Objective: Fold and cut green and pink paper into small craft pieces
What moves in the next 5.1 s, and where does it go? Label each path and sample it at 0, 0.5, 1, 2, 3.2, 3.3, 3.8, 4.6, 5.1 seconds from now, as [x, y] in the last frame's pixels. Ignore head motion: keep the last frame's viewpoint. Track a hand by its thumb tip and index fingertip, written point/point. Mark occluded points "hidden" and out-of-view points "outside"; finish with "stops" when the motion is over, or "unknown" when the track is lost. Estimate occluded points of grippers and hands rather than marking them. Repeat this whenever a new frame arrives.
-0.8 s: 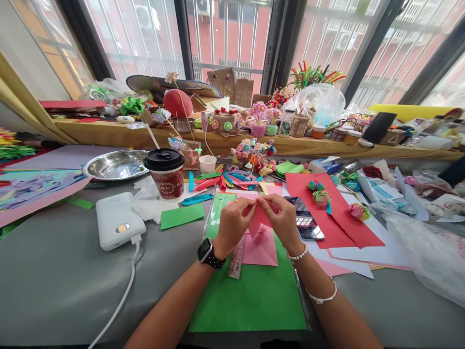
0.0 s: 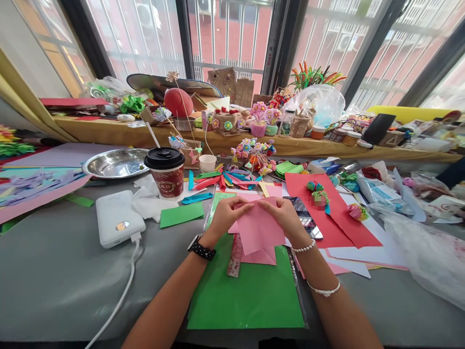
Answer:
pink paper sheet, torn and stacked: [259, 227] [256, 222] [252, 215] [253, 216] [252, 213] [250, 212] stops

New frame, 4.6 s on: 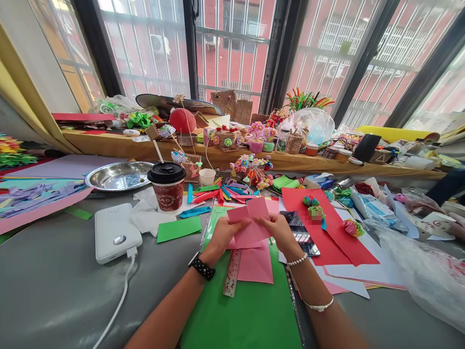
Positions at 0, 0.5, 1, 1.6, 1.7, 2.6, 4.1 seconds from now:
pink paper sheet, torn and stacked: [249, 222] [248, 224] [248, 225] [248, 223] [249, 222] [246, 215] [245, 210]

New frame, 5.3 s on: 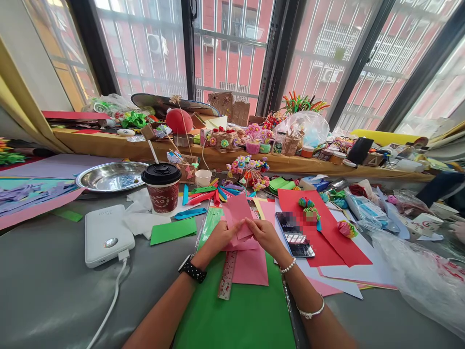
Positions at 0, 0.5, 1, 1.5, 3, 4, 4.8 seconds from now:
pink paper sheet, torn and stacked: [239, 215] [245, 224] [246, 225] [247, 226] [248, 228] [218, 209] [234, 231]
left hand: [246, 221]/[245, 230] [249, 229]/[248, 236] [244, 222]/[244, 225] [245, 223]/[244, 229] [247, 228]/[248, 229] [216, 206]/[214, 204] [234, 223]/[233, 225]
right hand: [247, 218]/[252, 236] [252, 216]/[252, 224] [253, 214]/[253, 224] [253, 215]/[253, 221] [255, 214]/[255, 221] [265, 215]/[262, 216] [258, 213]/[255, 212]

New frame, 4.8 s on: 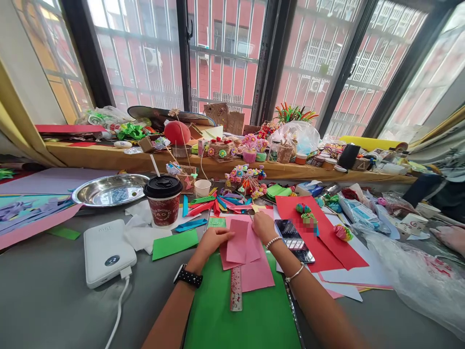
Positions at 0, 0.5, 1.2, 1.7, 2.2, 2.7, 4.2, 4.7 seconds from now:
pink paper sheet, torn and stacked: [237, 240] [236, 240] [237, 231] [238, 233] stops
small metal scissors: [248, 211] [249, 213] [250, 216] [250, 222] [250, 229] [251, 237] [249, 234] [250, 233]
left hand: [237, 232]/[236, 234] [236, 233]/[234, 237] [233, 225]/[234, 225] [236, 227]/[237, 226] stops
right hand: [258, 220]/[255, 220] [259, 208]/[259, 209] [252, 219]/[251, 223] [245, 233]/[247, 245] [244, 235]/[242, 242] [244, 239]/[247, 246] [243, 237]/[252, 245] [244, 234]/[251, 244]

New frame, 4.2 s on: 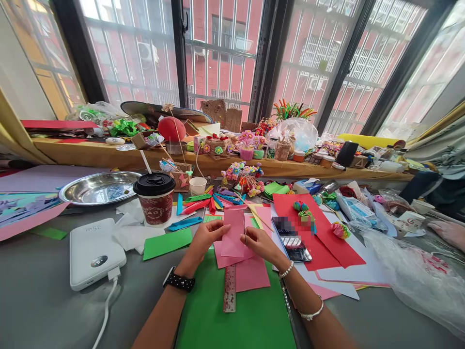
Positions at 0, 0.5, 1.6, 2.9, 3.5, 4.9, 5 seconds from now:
pink paper sheet, torn and stacked: [233, 234] [234, 233] [234, 233] [221, 229] [173, 240] [159, 241] [159, 241]
pink paper sheet with a centre fold: [227, 259] [227, 259] [227, 259] [227, 259] [227, 259] [243, 218] [242, 217]
left hand: [232, 228]/[231, 228] [234, 229]/[232, 229] [233, 229]/[231, 231] [218, 220]/[217, 218] [183, 222]/[186, 216] [236, 222]/[237, 221] [235, 218]/[238, 220]
right hand: [238, 236]/[247, 244] [239, 233]/[247, 243] [241, 233]/[247, 243] [247, 238]/[250, 240] [249, 233]/[252, 236] [257, 226]/[247, 211] [255, 229]/[243, 213]

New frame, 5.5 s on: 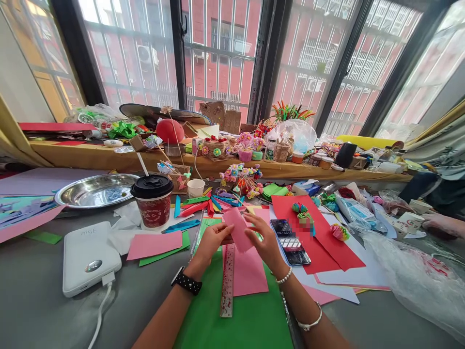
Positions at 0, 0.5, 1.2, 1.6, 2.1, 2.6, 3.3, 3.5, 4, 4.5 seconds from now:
pink paper sheet with a centre fold: [239, 229] [249, 243] [245, 237] [245, 239] [250, 245] [246, 261] [235, 251] [232, 255] [232, 254] [245, 239]
left hand: [238, 226]/[237, 231] [247, 237]/[246, 243] [242, 232]/[241, 235] [242, 232]/[241, 236] [239, 238]/[236, 241] [239, 244]/[239, 249] [231, 237]/[230, 243] [233, 240]/[233, 245] [234, 240]/[234, 245] [218, 224]/[217, 229]
right hand: [245, 232]/[242, 218] [251, 224]/[250, 231] [245, 230]/[248, 235] [245, 231]/[251, 237] [246, 235]/[248, 240] [239, 250]/[243, 253] [246, 242]/[245, 248] [244, 245]/[243, 250] [241, 239]/[240, 242] [254, 228]/[253, 233]

